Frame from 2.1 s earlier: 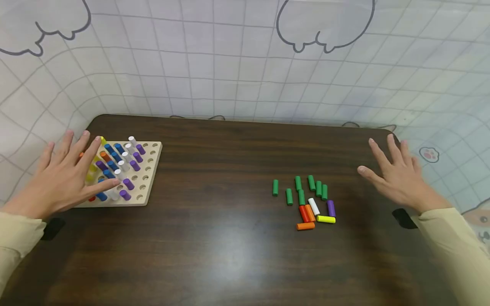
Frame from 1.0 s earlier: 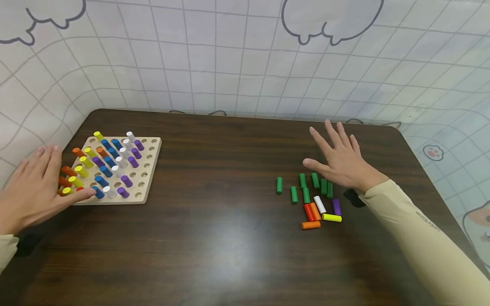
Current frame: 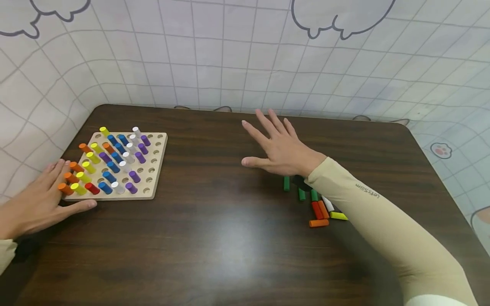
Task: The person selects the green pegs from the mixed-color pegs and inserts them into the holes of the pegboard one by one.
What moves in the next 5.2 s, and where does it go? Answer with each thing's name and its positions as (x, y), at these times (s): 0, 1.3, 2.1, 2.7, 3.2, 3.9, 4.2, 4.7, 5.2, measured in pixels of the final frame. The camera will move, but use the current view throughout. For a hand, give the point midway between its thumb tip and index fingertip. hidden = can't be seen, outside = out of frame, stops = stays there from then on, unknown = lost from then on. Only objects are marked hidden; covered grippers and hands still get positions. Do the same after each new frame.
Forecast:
wooden pegboard with colored pegs: (121, 165) (149, 154) (159, 153) (168, 157) (179, 160) (194, 168) (198, 170) (205, 175) (212, 182)
left hand: (87, 180) (126, 164) unknown
right hand: (243, 142) (181, 162) (188, 158) (194, 163) (203, 168) (217, 177) (221, 179) (229, 185) unknown

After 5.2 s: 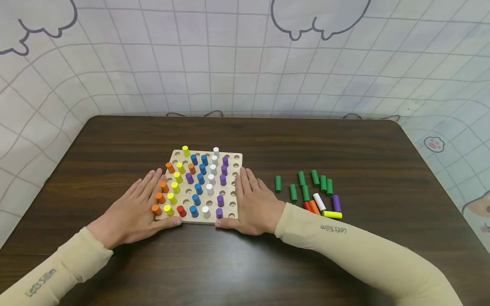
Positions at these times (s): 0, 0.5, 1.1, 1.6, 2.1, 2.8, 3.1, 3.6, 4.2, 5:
wooden pegboard with colored pegs: (202, 186) (208, 192) (212, 196) stops
green peg: (278, 184) (278, 184) (278, 184) (278, 184) (278, 184) (277, 184) (276, 183) (266, 182) (259, 185) (263, 185)

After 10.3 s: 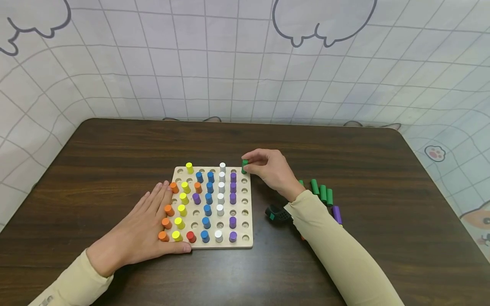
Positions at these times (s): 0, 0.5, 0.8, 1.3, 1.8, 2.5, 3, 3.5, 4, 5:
right hand: (243, 164) (246, 163) (249, 159) (260, 153) (275, 157) (295, 167) (314, 177) (322, 184) (325, 187) (325, 191)

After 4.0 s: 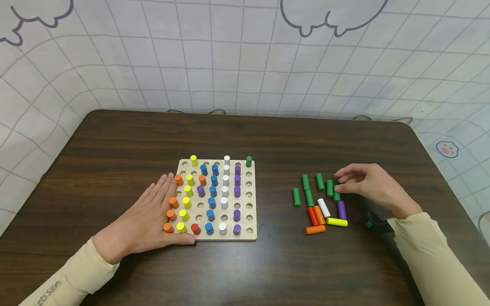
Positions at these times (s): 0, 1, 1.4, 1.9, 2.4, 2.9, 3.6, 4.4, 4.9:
green peg: (337, 195) (340, 195) (339, 194) (338, 192) (336, 189) (337, 185) (335, 169) (310, 160) (290, 159)
right hand: (330, 183) (330, 186) (330, 189) (330, 186) (331, 182) (332, 178) (331, 164) (306, 156) (287, 156)

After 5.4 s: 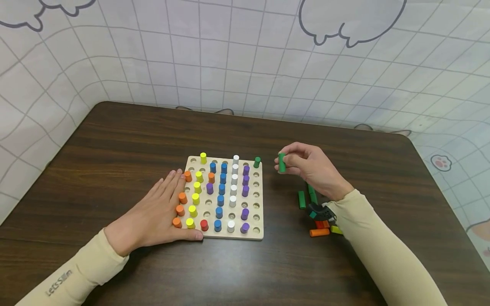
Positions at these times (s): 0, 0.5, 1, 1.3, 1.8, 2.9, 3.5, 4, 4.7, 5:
green peg: (282, 163) (274, 165) (266, 166) (264, 168) (259, 170) stops
right hand: (279, 158) (269, 159) (263, 162) (261, 164) (257, 167) (260, 167) (276, 165) (294, 165) (316, 170) (324, 173)

